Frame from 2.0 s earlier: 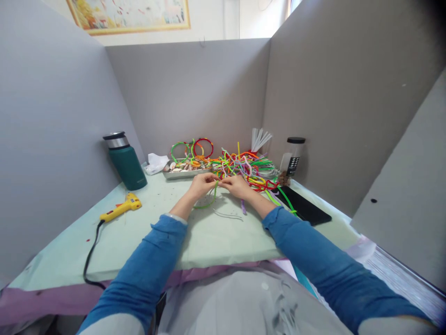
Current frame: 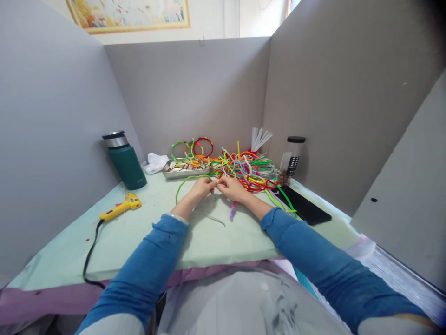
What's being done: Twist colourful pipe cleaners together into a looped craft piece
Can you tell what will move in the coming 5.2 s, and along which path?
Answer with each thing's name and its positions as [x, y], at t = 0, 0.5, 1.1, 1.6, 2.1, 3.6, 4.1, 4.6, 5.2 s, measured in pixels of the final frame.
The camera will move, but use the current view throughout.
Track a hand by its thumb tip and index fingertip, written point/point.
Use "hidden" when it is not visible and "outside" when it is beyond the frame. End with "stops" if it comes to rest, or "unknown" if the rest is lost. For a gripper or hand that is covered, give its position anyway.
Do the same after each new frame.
thin headband partly wrapped in pink and purple: [217, 192] [218, 192] [216, 192] [216, 192] [215, 192] [229, 187] stops
light green pipe cleaner: [190, 178] [190, 177] [187, 171] [190, 170] [193, 169] [211, 176] stops
left hand: [220, 181]/[214, 190] [222, 181]/[213, 189] [218, 179]/[213, 187] [218, 182]/[214, 186] [216, 184]/[215, 185] [204, 151]/[195, 153] [185, 156]/[181, 158] [183, 166]/[182, 167] [242, 137]/[243, 139]
right hand: [220, 186]/[219, 187] [219, 187]/[219, 187] [218, 185]/[217, 191] [218, 186]/[217, 190] [218, 187]/[220, 192] [221, 181]/[223, 183] [204, 174]/[203, 172] [204, 176]/[205, 174] [223, 174]/[224, 177]

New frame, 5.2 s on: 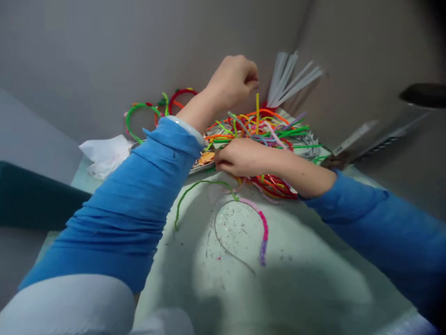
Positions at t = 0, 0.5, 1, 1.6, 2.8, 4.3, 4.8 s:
thin headband partly wrapped in pink and purple: [242, 201] [231, 204] [222, 206] [220, 208] [232, 218] [240, 226] [238, 225]
light green pipe cleaner: [199, 182] [188, 190] [178, 196] [182, 191] [169, 209] [174, 216] [176, 209]
left hand: [254, 84]/[252, 88] [243, 127]/[240, 129] [199, 136]/[199, 142] [233, 138]/[224, 148] [222, 190]/[215, 201] [227, 191]/[218, 200] [226, 193]/[220, 199]

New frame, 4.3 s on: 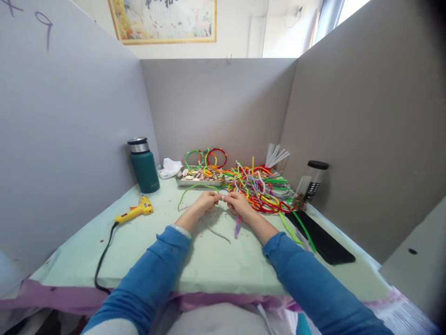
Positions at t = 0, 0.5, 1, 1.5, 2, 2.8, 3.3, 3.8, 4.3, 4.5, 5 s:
light green pipe cleaner: [195, 186] [197, 183] [198, 180] [197, 183] [198, 190] [211, 195] [212, 194] [212, 193] [208, 196] [210, 201] [216, 208]
left hand: [224, 196]/[218, 200] [223, 197]/[219, 200] [221, 196]/[222, 194] [220, 196]/[223, 193] [221, 196]/[224, 195] [221, 197]/[222, 198] [223, 198]/[222, 202] [226, 199]/[222, 206] [224, 203]/[225, 202] [222, 203]/[223, 201] [223, 200]/[223, 200]

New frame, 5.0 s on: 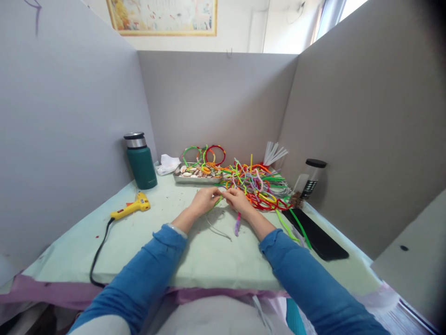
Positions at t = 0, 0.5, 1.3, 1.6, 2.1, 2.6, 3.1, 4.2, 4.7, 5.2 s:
light green pipe cleaner: [213, 205] [209, 205] [195, 185] [196, 183] [197, 183] [196, 195] [201, 195] [206, 198] [205, 200] [206, 212]

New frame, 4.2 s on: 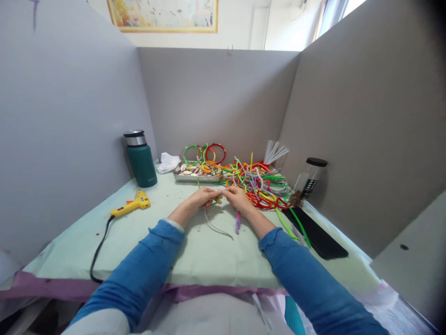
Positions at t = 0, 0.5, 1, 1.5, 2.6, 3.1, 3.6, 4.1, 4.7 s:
light green pipe cleaner: [206, 195] [205, 198] [205, 209] [207, 203] [192, 181] [194, 183] [193, 182] [198, 178] [196, 185]
left hand: [222, 194]/[221, 200] [218, 198]/[220, 196] [221, 196]/[221, 194] [222, 191]/[218, 198] [221, 191]/[218, 197] [223, 191]/[218, 197] [220, 193]/[218, 196] [219, 194]/[222, 188] [218, 192]/[221, 192]

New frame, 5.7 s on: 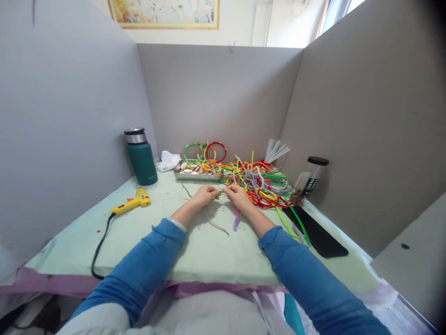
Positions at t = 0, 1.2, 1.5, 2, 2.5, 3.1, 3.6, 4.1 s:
light green pipe cleaner: [195, 196] [201, 211] [209, 213] [210, 203] [207, 199] [209, 194] [204, 178] [201, 182]
left hand: [221, 191]/[219, 198] [218, 195]/[221, 191] [219, 194]/[221, 191] [222, 191]/[218, 197] [220, 188]/[219, 194] [219, 184]/[216, 193] [215, 177]/[217, 181] [221, 190]/[218, 193]

